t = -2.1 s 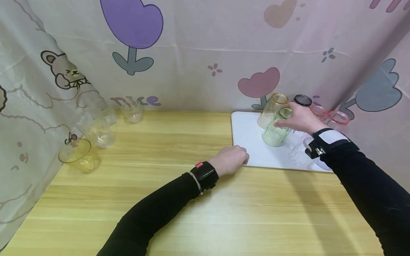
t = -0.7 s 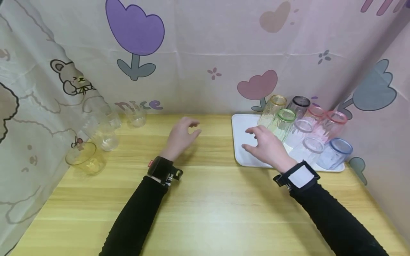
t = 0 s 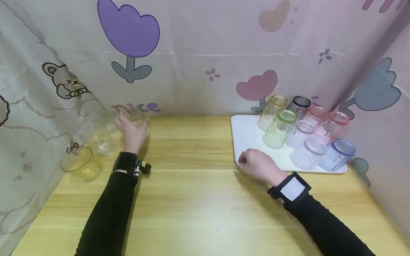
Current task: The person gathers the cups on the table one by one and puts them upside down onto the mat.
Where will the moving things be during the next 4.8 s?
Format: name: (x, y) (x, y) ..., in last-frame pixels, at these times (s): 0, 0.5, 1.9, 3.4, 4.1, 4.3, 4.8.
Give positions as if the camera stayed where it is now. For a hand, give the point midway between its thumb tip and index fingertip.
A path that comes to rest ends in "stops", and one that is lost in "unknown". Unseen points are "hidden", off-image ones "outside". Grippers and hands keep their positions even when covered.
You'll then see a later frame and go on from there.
small clear glass cup: (133, 116) (133, 115) (145, 120) (211, 133) (227, 126) (241, 124) (271, 128)
left hand: (135, 113) (129, 114) (143, 114) (210, 127) (225, 137) (229, 144) (245, 164)
right hand: (243, 167) (246, 167) (242, 156) (216, 137) (235, 128) (249, 124) (272, 125)

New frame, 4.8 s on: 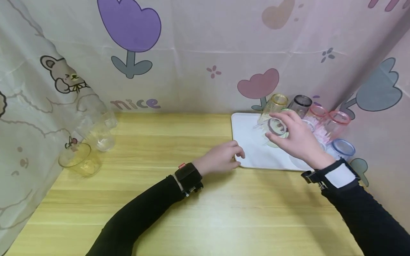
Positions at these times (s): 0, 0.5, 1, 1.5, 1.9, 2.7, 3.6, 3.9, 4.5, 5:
small clear glass cup: (272, 127) (277, 145) (279, 152) stops
short yellow glass cup: (80, 159) (80, 159) (80, 159) (80, 159) (80, 159) (80, 159) (80, 159) (77, 157) (78, 159) (92, 152)
left hand: (245, 162) (247, 167) (247, 167) (247, 167) (233, 148) (160, 124) (65, 145) (69, 153) (80, 157) (85, 151)
right hand: (274, 124) (280, 141) (282, 147) (283, 146) (274, 132) (239, 152) (237, 165) (238, 165) (238, 165) (239, 154)

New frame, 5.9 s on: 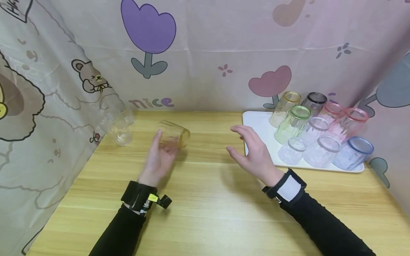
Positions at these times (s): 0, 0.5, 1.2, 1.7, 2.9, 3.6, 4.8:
short yellow glass cup: (174, 134) (204, 136) (216, 139) (227, 130) (253, 104) (255, 110) (258, 113)
left hand: (164, 133) (199, 133) (211, 134) (219, 135) (262, 167) (261, 163) (247, 145)
right hand: (233, 139) (220, 140) (219, 143) (228, 129) (256, 96) (259, 102) (260, 96)

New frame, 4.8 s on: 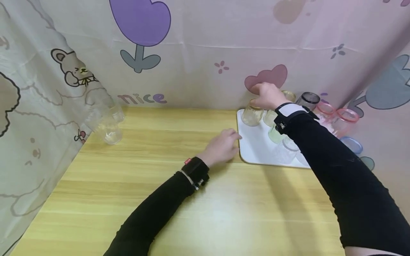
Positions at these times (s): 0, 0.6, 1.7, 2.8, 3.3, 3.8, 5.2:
tall clear glass cup: (104, 127) (104, 127) (102, 124) (119, 126) (167, 123) (193, 126) (248, 111)
left hand: (243, 145) (191, 113) (94, 112) (111, 115) (154, 115) (183, 125) (243, 149)
right hand: (256, 95) (257, 97) (249, 152) (248, 140) (242, 130) (223, 135) (255, 103)

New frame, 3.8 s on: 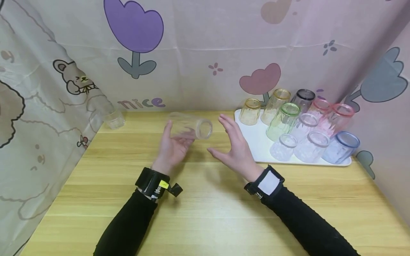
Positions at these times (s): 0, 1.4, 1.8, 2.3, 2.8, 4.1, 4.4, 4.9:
tall clear glass cup: (190, 127) (240, 110) (252, 112) (258, 118) stops
left hand: (180, 126) (239, 147) (248, 157) (249, 160) (248, 160) (233, 141) (211, 128) (152, 109)
right hand: (217, 134) (247, 102) (258, 104) (261, 106) (261, 111) (260, 112) (248, 133) (246, 155)

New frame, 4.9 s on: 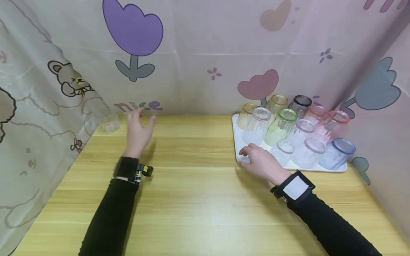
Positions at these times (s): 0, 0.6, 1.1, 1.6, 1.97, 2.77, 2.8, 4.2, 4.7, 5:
wide clear glass cup: (101, 115) (101, 115) (103, 114) (103, 114) (103, 115) (121, 115) (122, 115) (197, 128) (204, 131) (208, 128)
left hand: (150, 112) (99, 113) (102, 114) (103, 115) (104, 116) (121, 112) (122, 112) (194, 122) (202, 124) (204, 126)
right hand: (244, 160) (247, 166) (248, 166) (247, 166) (247, 166) (240, 145) (240, 144) (207, 135) (207, 136) (213, 132)

